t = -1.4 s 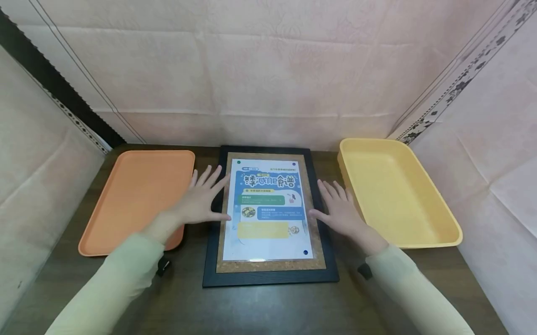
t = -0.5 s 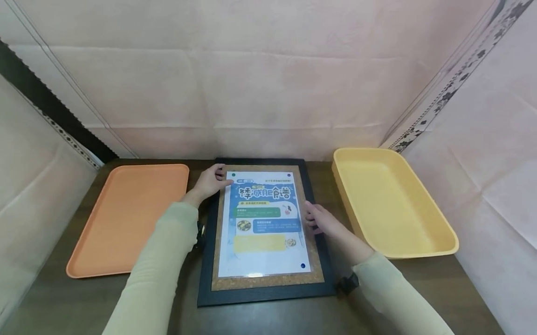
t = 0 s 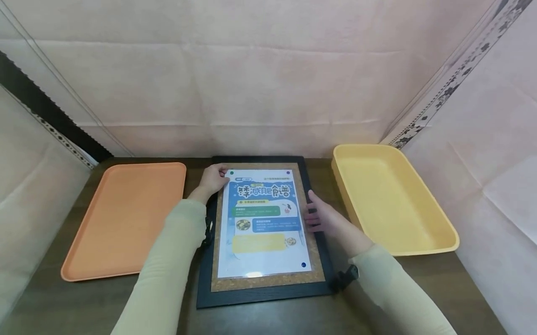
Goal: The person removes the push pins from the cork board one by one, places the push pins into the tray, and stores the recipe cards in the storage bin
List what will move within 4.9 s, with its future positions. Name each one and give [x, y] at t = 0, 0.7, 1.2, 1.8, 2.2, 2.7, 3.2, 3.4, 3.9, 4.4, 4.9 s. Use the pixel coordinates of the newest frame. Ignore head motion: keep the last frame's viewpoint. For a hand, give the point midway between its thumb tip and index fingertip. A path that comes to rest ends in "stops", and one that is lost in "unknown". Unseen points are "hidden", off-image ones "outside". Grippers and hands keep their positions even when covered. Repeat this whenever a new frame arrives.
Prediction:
left hand: [226, 172] [230, 171] [230, 171] [229, 171] [230, 170] [230, 170] [230, 171] [229, 169] [201, 167] [166, 172] [151, 188]
right hand: [305, 199] [307, 201] [304, 204] [300, 215] stops

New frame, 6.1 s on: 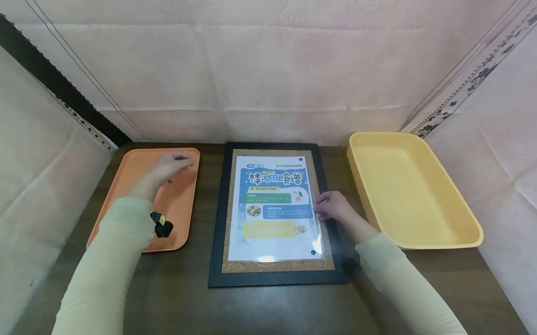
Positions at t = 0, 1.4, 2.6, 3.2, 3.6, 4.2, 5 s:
left hand: [192, 159] [317, 244] [313, 251] [312, 251] [311, 251] [305, 231] [263, 196]

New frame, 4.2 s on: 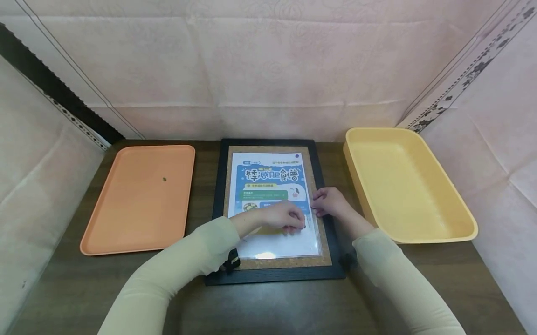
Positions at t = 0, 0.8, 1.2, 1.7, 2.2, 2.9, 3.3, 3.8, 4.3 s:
blue push pin: hidden hidden [232, 181] hidden hidden [164, 190] stops
left hand: [302, 228] [260, 194] [228, 181] [187, 176] [165, 181] [162, 189] [161, 189] [169, 156] [214, 141]

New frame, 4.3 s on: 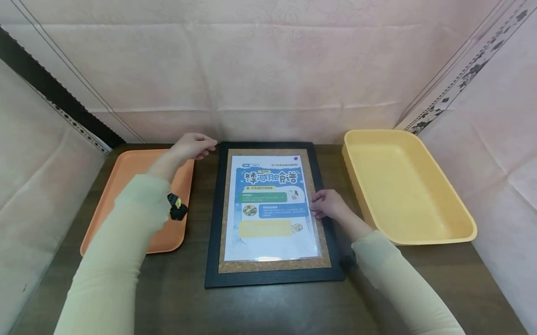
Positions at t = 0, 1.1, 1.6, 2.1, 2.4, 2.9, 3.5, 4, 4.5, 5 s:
left hand: [214, 144] [287, 149] [296, 156] [294, 156] [294, 156] [281, 149] [263, 150] [243, 158] [222, 167] [207, 177]

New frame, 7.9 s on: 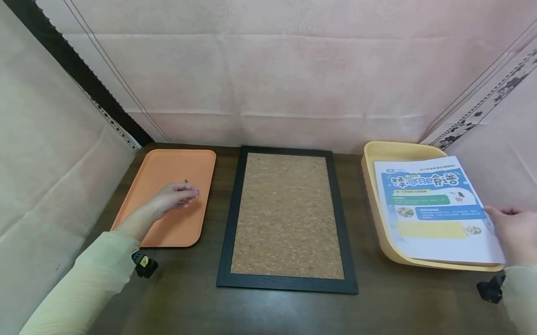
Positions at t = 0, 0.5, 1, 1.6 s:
left hand: [196, 192] [183, 196] [182, 204] [181, 194]

